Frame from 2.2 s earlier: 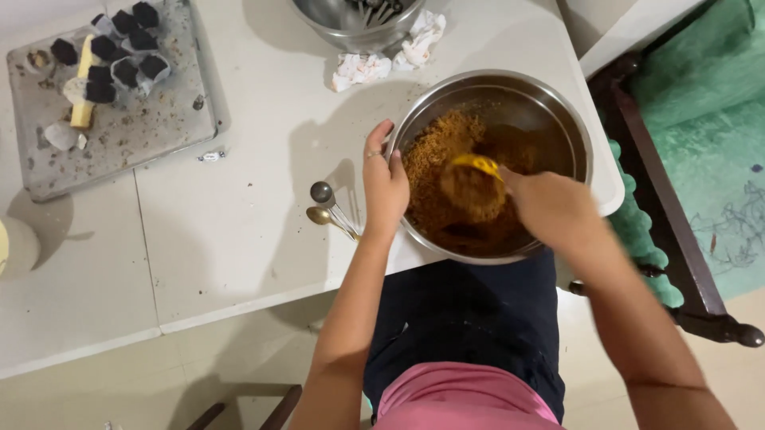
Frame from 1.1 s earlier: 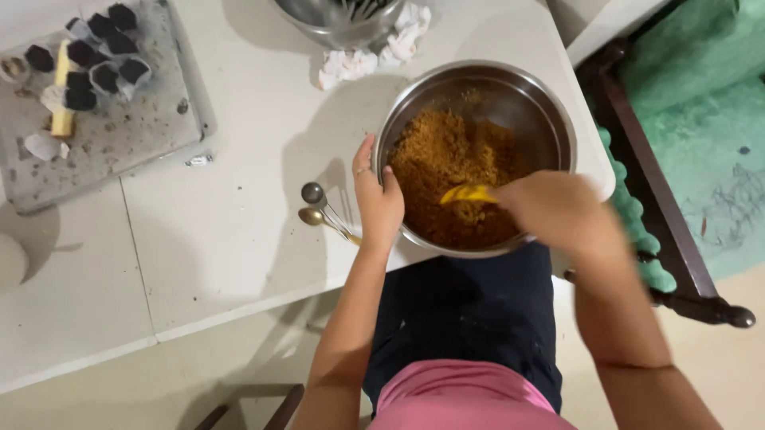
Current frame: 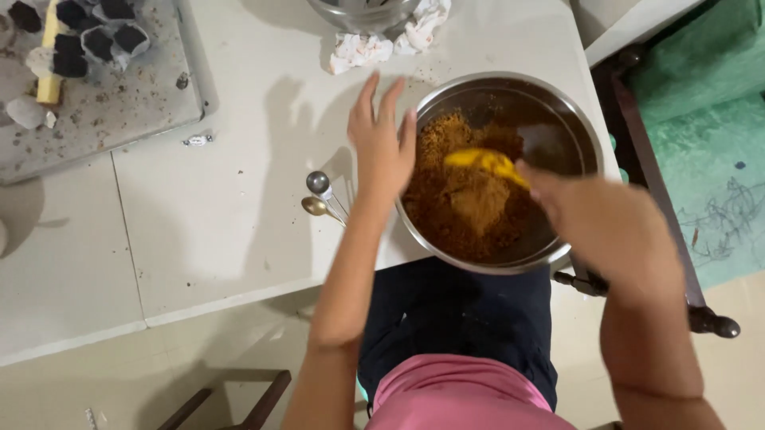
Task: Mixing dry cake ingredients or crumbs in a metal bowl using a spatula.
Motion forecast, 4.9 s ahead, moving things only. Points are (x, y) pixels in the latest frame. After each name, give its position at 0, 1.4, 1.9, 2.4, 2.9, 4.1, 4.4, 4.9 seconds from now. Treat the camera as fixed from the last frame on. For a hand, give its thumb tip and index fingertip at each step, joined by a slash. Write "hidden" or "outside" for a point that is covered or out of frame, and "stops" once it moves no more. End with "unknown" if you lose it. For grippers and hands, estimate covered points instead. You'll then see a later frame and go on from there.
large steel mixing bowl of brown crumbs: (498, 172) (492, 141) (481, 141) (470, 137) (481, 127) (488, 121) (480, 125) (489, 137)
yellow plastic spatula: (491, 162) (509, 169) (519, 143) (499, 126) (455, 138) (478, 142) (477, 133) (537, 126)
left hand: (413, 112)/(402, 82) (406, 113)/(397, 82) (401, 176)/(368, 148) (369, 110)/(344, 98) (380, 131)/(376, 122) (391, 116)/(378, 98) (388, 139)/(375, 120) (377, 108)/(341, 77)
right hand: (532, 195)/(517, 171) (550, 191)/(542, 173) (575, 160)/(558, 151) (522, 148)/(523, 152) (512, 172)/(489, 144) (490, 155)/(475, 142) (529, 171)/(510, 142) (587, 165)/(573, 146)

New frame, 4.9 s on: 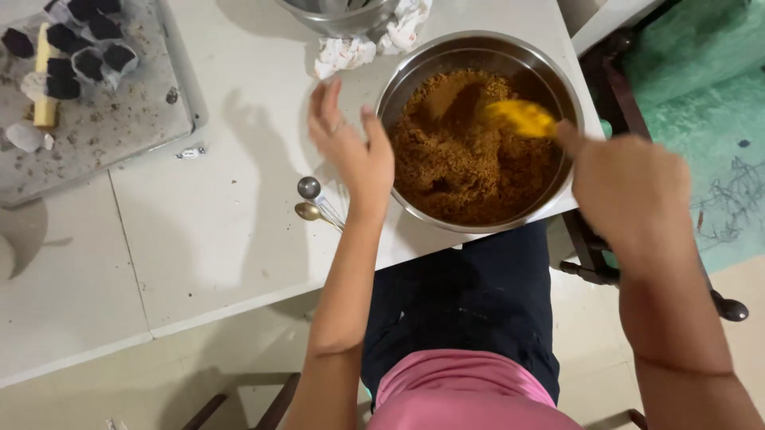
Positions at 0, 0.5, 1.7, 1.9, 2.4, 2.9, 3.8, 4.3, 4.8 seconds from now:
large steel mixing bowl of brown crumbs: (479, 131) (479, 124) (482, 122) (475, 123) (487, 136) (423, 143) stops
yellow plastic spatula: (527, 118) (494, 114) (514, 144) (510, 148) (530, 147) (526, 128) (447, 118) (438, 117) (452, 117)
small gold spoon: (317, 215) (317, 215) (317, 215) (317, 215) (317, 215) (317, 215) (325, 225) (333, 217) (280, 196)
left hand: (367, 107)/(330, 78) (394, 110)/(370, 84) (388, 131)/(384, 92) (389, 141)/(379, 91) (453, 182)/(424, 141) (410, 156)/(380, 119) (335, 228)/(326, 226) (332, 219)/(330, 225) (301, 206)/(300, 204)
right hand: (578, 154)/(565, 137) (531, 136)/(513, 120) (554, 216)/(544, 171) (548, 217)/(542, 179) (564, 210)/(562, 173) (546, 206)/(561, 173) (483, 161)/(486, 136) (485, 159)/(490, 142) unknown

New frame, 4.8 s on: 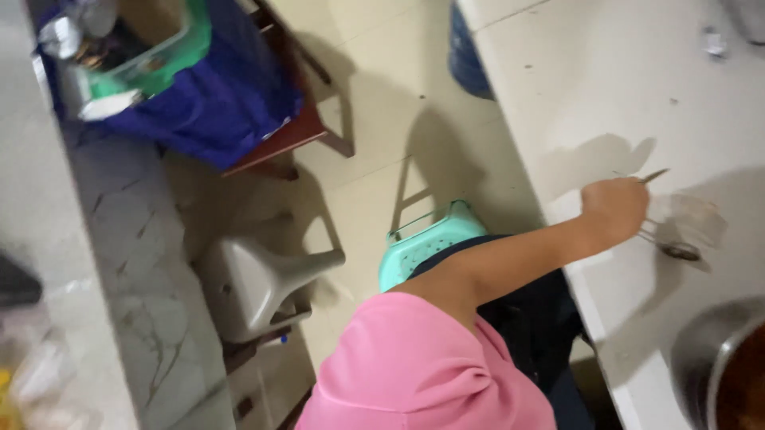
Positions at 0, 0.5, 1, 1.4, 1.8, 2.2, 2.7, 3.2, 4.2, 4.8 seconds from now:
small gold spoon: (646, 180) (733, 166) outside outside outside outside outside outside outside (651, 226)
left hand: (630, 204)/(628, 201) (717, 188)/(713, 177) outside outside outside outside outside outside outside (626, 224)/(633, 220)

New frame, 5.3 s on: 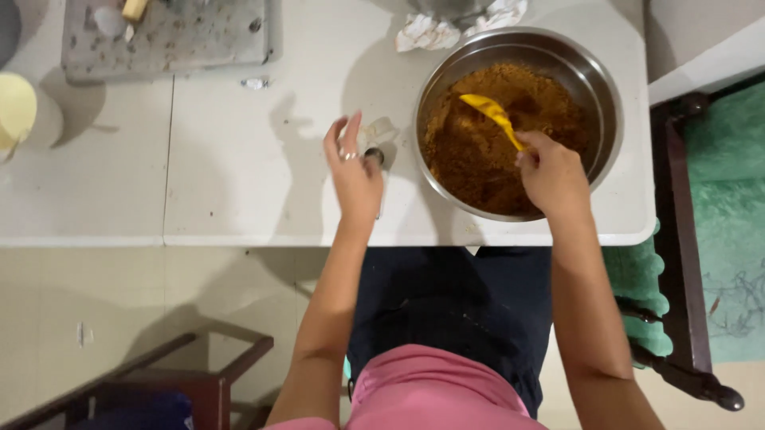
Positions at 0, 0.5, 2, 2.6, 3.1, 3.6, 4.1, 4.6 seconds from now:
large steel mixing bowl of brown crumbs: (518, 123) (522, 122) (519, 138) (525, 136) (531, 140) (518, 126) (522, 127) (524, 124)
yellow plastic spatula: (493, 112) (519, 103) (568, 108) (514, 105) (547, 111) (573, 157) (577, 159) (608, 102)
left hand: (369, 157)/(363, 122) (443, 77)/(430, 66) (433, 95)/(426, 80) (434, 92)/(436, 76) (439, 93)/(442, 80) (426, 109)/(423, 94) (418, 68)/(411, 48) (449, 68)/(420, 31)
right hand: (525, 157)/(523, 134) (540, 143)/(540, 148) (588, 160)/(581, 131) (540, 144)/(537, 120) (577, 173)/(576, 141) (591, 232)/(598, 196) (591, 236)/(592, 200) (623, 168)/(618, 139)

